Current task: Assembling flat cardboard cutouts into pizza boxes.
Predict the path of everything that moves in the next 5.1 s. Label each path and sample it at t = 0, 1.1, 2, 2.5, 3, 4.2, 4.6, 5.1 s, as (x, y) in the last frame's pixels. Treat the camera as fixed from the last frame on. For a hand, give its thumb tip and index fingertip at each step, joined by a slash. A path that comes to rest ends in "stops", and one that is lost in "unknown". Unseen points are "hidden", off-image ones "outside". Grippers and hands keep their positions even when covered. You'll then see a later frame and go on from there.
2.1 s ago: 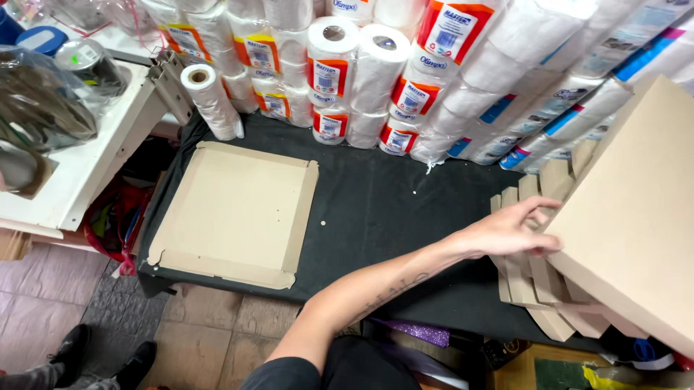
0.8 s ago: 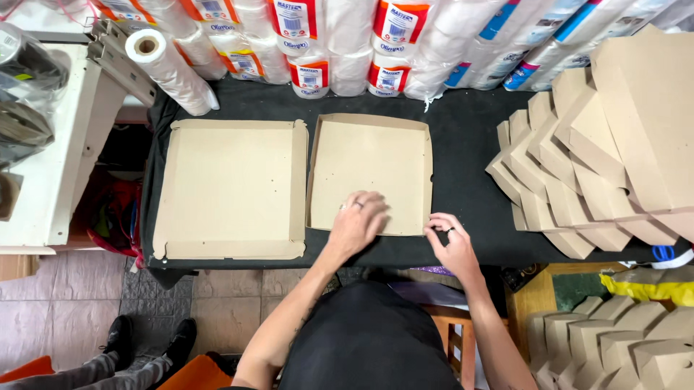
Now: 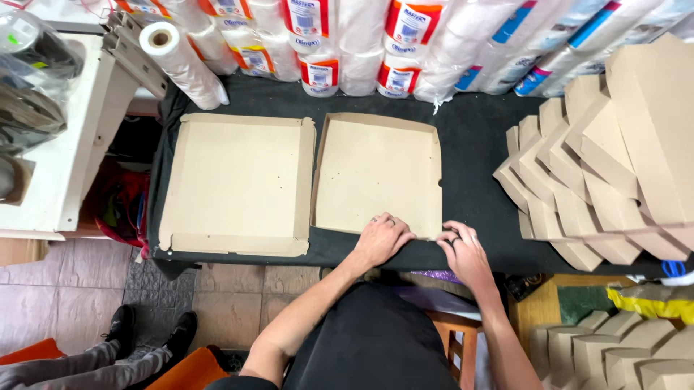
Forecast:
left hand: (413, 237)/(403, 236) (417, 243)/(407, 243) (400, 271)/(402, 248) (354, 256)/(350, 240) (414, 244)/(406, 245) (347, 251)/(344, 238) (408, 252)/(401, 244) (414, 245)/(408, 245)
right hand: (439, 242)/(439, 241) (428, 253)/(429, 246) (445, 250)/(443, 246) (422, 249)/(419, 244) (423, 256)/(425, 251) (434, 235)/(437, 233) (413, 254)/(416, 252) (423, 249)/(421, 247)

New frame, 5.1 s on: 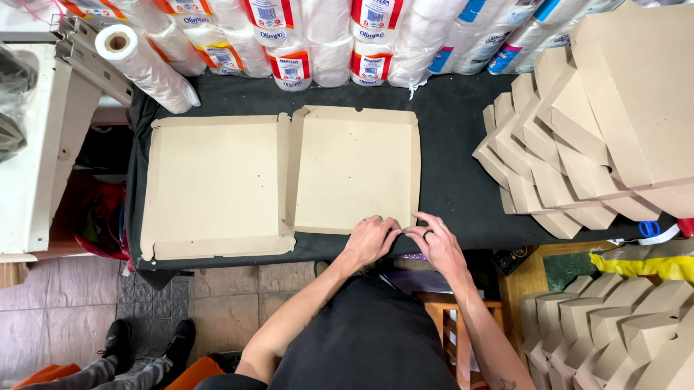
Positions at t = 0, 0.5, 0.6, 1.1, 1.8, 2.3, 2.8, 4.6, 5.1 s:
brown cardboard pizza box tray: (356, 170) (358, 172) (363, 173) (362, 171) (349, 140) (283, 173) (222, 184) (217, 190) (217, 190)
brown cardboard pizza box tray: (643, 97) (643, 97) (643, 97) (643, 97) hidden hidden hidden hidden outside
left hand: (400, 231)/(394, 231) (381, 254)/(386, 237) (351, 261)/(363, 237) (321, 237)/(328, 222) (320, 235)/(323, 256) (186, 245)/(169, 237) (139, 239)/(125, 233) (611, 143)/(598, 100) (681, 117)/(618, 91)
right hand: (409, 234)/(407, 232) (430, 231)/(431, 228) (434, 228)/(435, 225) (437, 227)/(435, 224) (367, 228)/(365, 213) (350, 216)/(359, 199) (278, 204)/(295, 182) unknown

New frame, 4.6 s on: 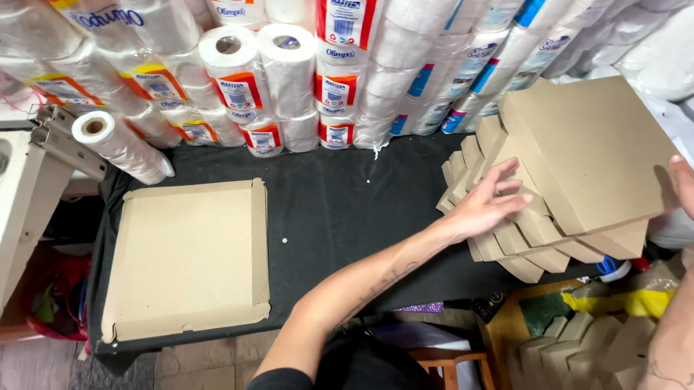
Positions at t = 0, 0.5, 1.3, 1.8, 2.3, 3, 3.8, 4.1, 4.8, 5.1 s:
brown cardboard pizza box tray: hidden (579, 150) (396, 199) (323, 231) (322, 226) (323, 224) (331, 226) (335, 226) (327, 230) (326, 232)
left hand: (528, 198)/(516, 160) (571, 177)/(530, 153) (287, 239)/(285, 220) (249, 251)/(257, 229) (369, 295)/(360, 283) (361, 277)/(352, 277) (313, 321)/(331, 277) (294, 315)/(288, 290) (372, 285)/(368, 284) (370, 285)/(366, 285)

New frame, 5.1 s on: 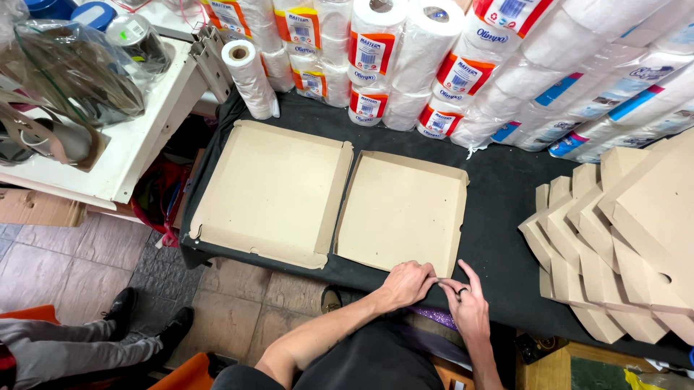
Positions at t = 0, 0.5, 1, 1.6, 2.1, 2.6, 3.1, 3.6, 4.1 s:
brown cardboard pizza box tray: (402, 214) (406, 219) (413, 211) (410, 197) (412, 199) (419, 208) (420, 202) (411, 202) (416, 211)
left hand: (435, 279)/(430, 278) (422, 294)/(429, 289) (355, 264)/(354, 248) (427, 267)/(423, 269) (427, 270)/(423, 270) (338, 249)/(364, 238) (423, 279)/(413, 273) (431, 270)/(424, 273) (417, 285)/(425, 273)
right hand: (442, 287)/(443, 285) (461, 290)/(460, 287) (460, 267)/(460, 261) (436, 277)/(436, 273) (438, 278)/(437, 276) (477, 280)/(478, 277) (424, 283)/(427, 280) (439, 282)/(438, 276) (464, 292)/(460, 290)

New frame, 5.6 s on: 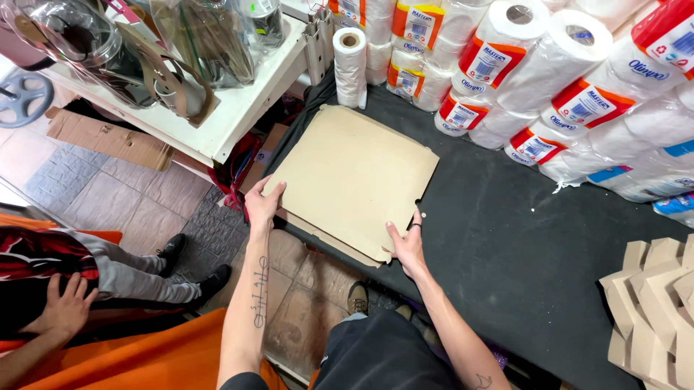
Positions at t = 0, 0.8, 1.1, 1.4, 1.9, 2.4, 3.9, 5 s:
brown cardboard pizza box tray: outside outside outside outside outside outside (521, 277) (486, 227)
left hand: (284, 184)/(271, 176) (283, 188)/(272, 169) (372, 196)/(361, 170) (376, 193)/(361, 172) (665, 268)/(664, 254) outside (462, 262)/(461, 263) (510, 305)/(505, 302)
right hand: (390, 226)/(416, 214) (383, 223)/(409, 202) (388, 225)/(403, 205) (460, 262)/(467, 252) outside outside (616, 333)/(611, 320) (528, 319)/(531, 315)

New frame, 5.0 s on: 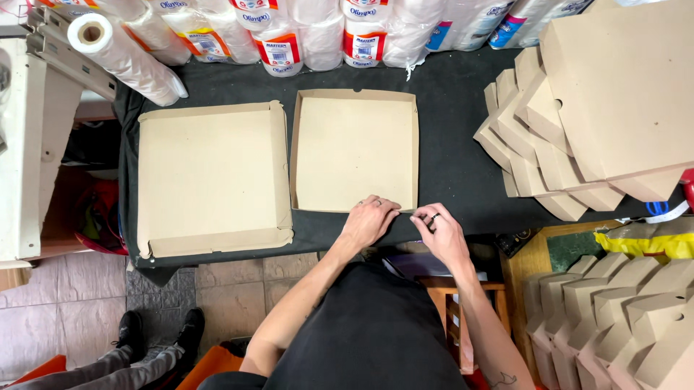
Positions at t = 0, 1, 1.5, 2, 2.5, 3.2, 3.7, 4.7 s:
brown cardboard pizza box tray: (356, 152) (361, 153) (365, 154) (363, 150) (363, 148) (372, 155) (372, 146) (365, 148)
left hand: (399, 214)/(397, 212) (392, 223)/(392, 213) (324, 229)/(314, 205) (393, 218)/(383, 214) (397, 211)/(387, 211) (308, 234)/(320, 199) (363, 232)/(349, 212) (397, 221)/(387, 219)
right hand: (415, 218)/(416, 213) (428, 214)/(428, 212) (416, 211)/(418, 204) (404, 223)/(403, 222) (404, 218)/(408, 217) (436, 216)/(439, 213) (380, 239)/(388, 232) (422, 221)/(425, 219)

